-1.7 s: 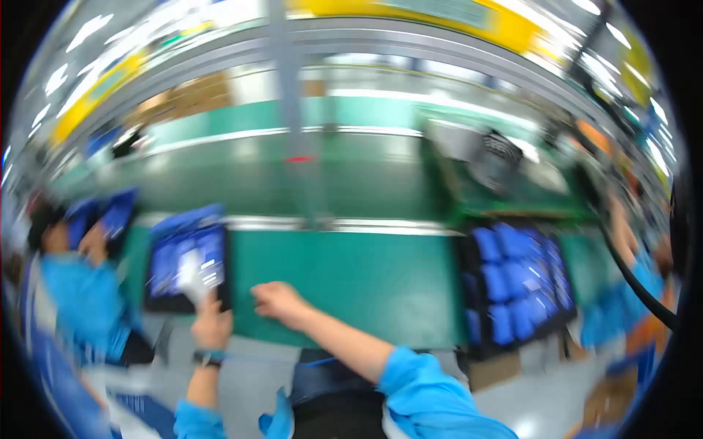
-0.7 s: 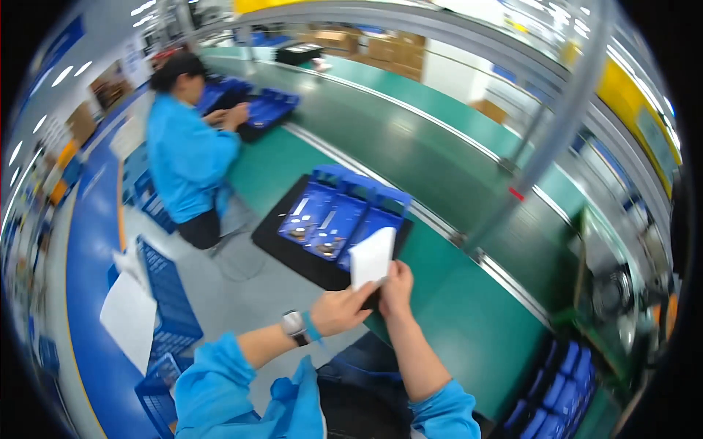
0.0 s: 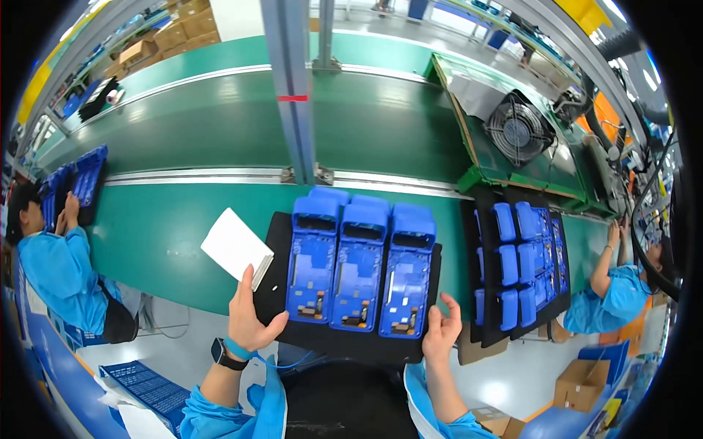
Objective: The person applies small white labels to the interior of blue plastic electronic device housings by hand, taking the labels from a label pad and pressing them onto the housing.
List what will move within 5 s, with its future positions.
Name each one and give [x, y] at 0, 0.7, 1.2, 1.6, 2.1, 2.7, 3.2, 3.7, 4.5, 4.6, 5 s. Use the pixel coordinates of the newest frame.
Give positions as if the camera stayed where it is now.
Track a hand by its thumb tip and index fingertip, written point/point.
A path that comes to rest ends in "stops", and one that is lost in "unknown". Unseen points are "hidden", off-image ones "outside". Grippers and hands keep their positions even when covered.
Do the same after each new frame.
white label pad: [237, 247] [233, 278] [365, 267] [381, 271] [338, 248] [333, 255] stops
left hand: [283, 313]/[250, 263] [280, 339]/[247, 295] [348, 315]/[349, 294] [366, 320]/[368, 299] [337, 298]/[328, 273] [329, 300]/[324, 281] stops
right hand: [435, 307]/[441, 294] [438, 305]/[440, 288] [418, 305]/[420, 299] [382, 315]/[383, 307] [422, 306]/[422, 304] [416, 312]/[412, 307] [416, 312]/[413, 307] [424, 317]/[422, 312] stops

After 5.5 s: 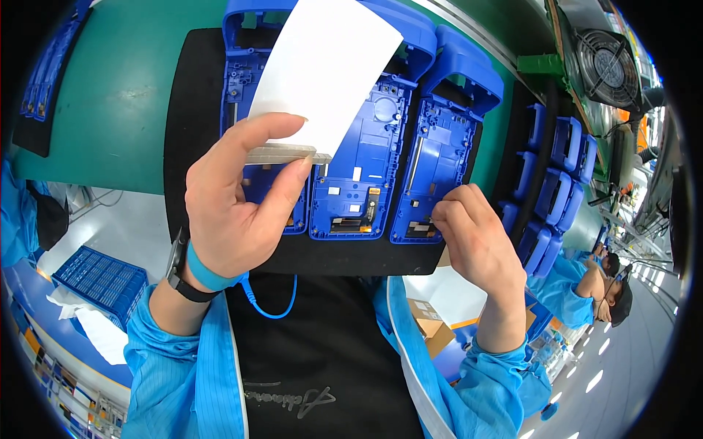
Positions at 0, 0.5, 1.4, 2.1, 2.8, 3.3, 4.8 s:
white label pad: [323, 76] [322, 78] [380, 119] [399, 130] [233, 62] [242, 61] [237, 64]
left hand: [298, 169]/[294, 125] [296, 170]/[295, 129] [336, 221]/[341, 177] [338, 227]/[364, 191] [231, 149]/[220, 107] [241, 149]/[233, 109] [237, 152]/[228, 109]
right hand: [440, 221]/[441, 215] [437, 221]/[437, 215] [384, 216]/[390, 211] [363, 218]/[373, 203] [362, 192]/[359, 187] [362, 193]/[359, 189] [377, 210]/[377, 200]

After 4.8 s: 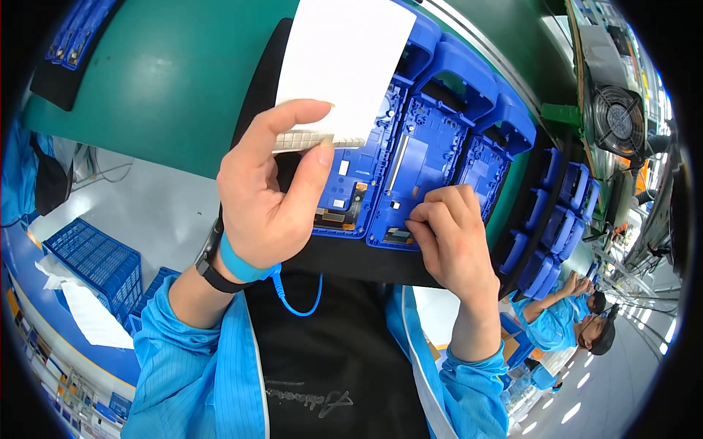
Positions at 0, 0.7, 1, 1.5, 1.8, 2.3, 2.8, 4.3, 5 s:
white label pad: [341, 70] [428, 144] [407, 140] [203, 73] [185, 101] [179, 106] [176, 108] [197, 81] [201, 66]
left hand: [322, 152]/[321, 109] [371, 228]/[398, 197] [354, 224]/[381, 189] [185, 161]/[182, 125] [181, 180]/[179, 146] [177, 180]/[179, 148] [180, 183]/[179, 150] [228, 171]/[205, 115] [240, 178]/[207, 92]
right hand: [415, 225]/[419, 216] [396, 220]/[411, 215] [382, 222]/[390, 214] [371, 212]/[375, 204] [345, 190]/[347, 185] [343, 183]/[342, 179] [365, 193]/[366, 190] [363, 210]/[369, 183] [425, 256]/[462, 241]

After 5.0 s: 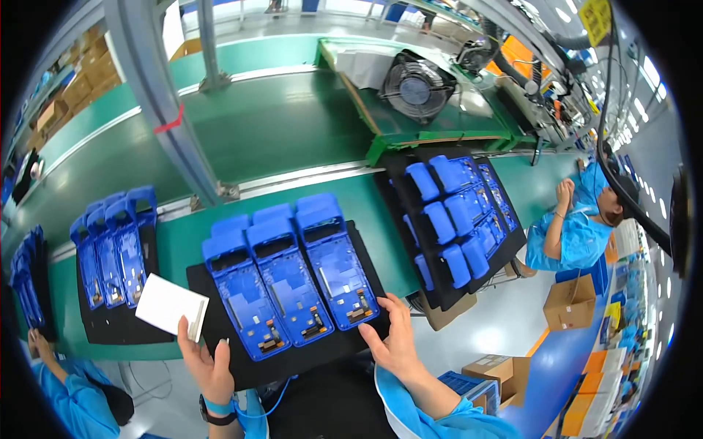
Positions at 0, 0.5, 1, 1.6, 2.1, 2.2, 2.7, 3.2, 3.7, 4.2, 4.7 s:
white label pad: [172, 306] [174, 328] [199, 341] [246, 347] [229, 351] [191, 337] [226, 337] [227, 330] [248, 324] [242, 317] [224, 307]
black tray with three blue housings: [294, 296] [290, 303] [298, 301] [304, 286] [311, 290] [315, 299] [327, 308] [313, 285] [331, 284] [339, 286] [336, 311]
left hand: [221, 348]/[182, 316] [221, 362]/[181, 337] [252, 382]/[213, 356] [285, 384]/[257, 363] [260, 385]/[241, 370] [240, 371]/[210, 352] [264, 374]/[235, 350] [279, 370]/[238, 334] [310, 376]/[258, 331] [272, 357]/[248, 319] [239, 368]/[226, 316]
right hand: [363, 327]/[381, 298] [374, 300]/[383, 284] [377, 276]/[387, 261] [372, 340]/[380, 341] [349, 372]/[347, 345] [360, 374]/[354, 349] [403, 348]/[397, 331] [393, 318]/[378, 309] [435, 322]/[404, 303] [363, 361]/[362, 339] [370, 385]/[373, 358]

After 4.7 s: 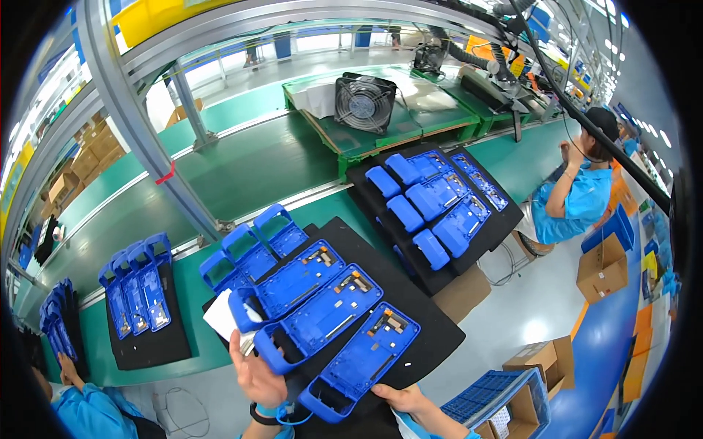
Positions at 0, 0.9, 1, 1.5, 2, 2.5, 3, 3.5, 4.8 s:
white label pad: [227, 318] [413, 133] [433, 125] [448, 140] [488, 116] [323, 253] [283, 289] [279, 295] [237, 200]
black tray with three blue housings: [335, 318] [496, 183] [500, 172] [495, 175] [498, 202] [482, 174] stops
black tray with three blue housings: [258, 263] [258, 263] [258, 263] [258, 263] [258, 263] [258, 263] [258, 263] [258, 263] [265, 288]
left hand: [240, 367]/[233, 329] [456, 170]/[427, 142] [474, 146]/[451, 133] [483, 145]/[455, 146] [511, 141]/[489, 128] [326, 302]/[316, 279] [292, 331]/[280, 310] [288, 334]/[275, 314] [247, 250]/[241, 218]
right hand: [375, 384]/[377, 358] [519, 254]/[520, 230] [527, 235]/[525, 216] [518, 215]/[508, 208] [508, 220]/[512, 217] [524, 220]/[527, 215] [316, 324]/[311, 318] [306, 328]/[298, 321] [281, 208]/[283, 208]

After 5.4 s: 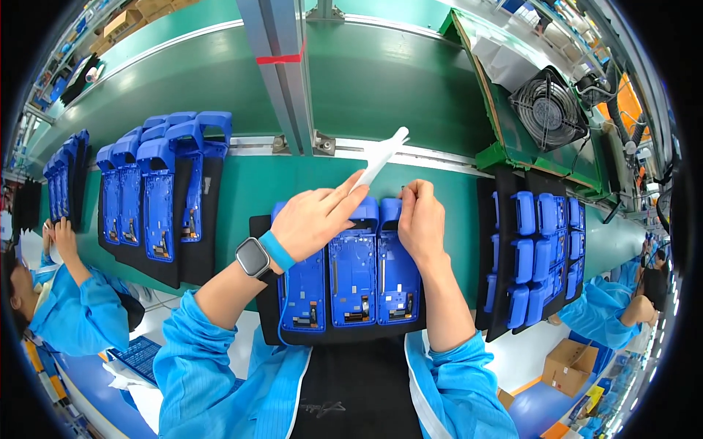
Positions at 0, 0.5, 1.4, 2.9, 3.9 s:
white label pad: [380, 159] [268, 220] [318, 256] [319, 256] [357, 269]
left hand: [346, 223]/[363, 187] [296, 278]/[276, 242] [336, 309]/[320, 279] [335, 309]/[320, 279] [344, 317]/[344, 296]
right hand: [408, 189]/[410, 188] [404, 294]/[403, 290] [405, 298]/[402, 292] [418, 303]/[413, 300] [376, 312]/[373, 308]

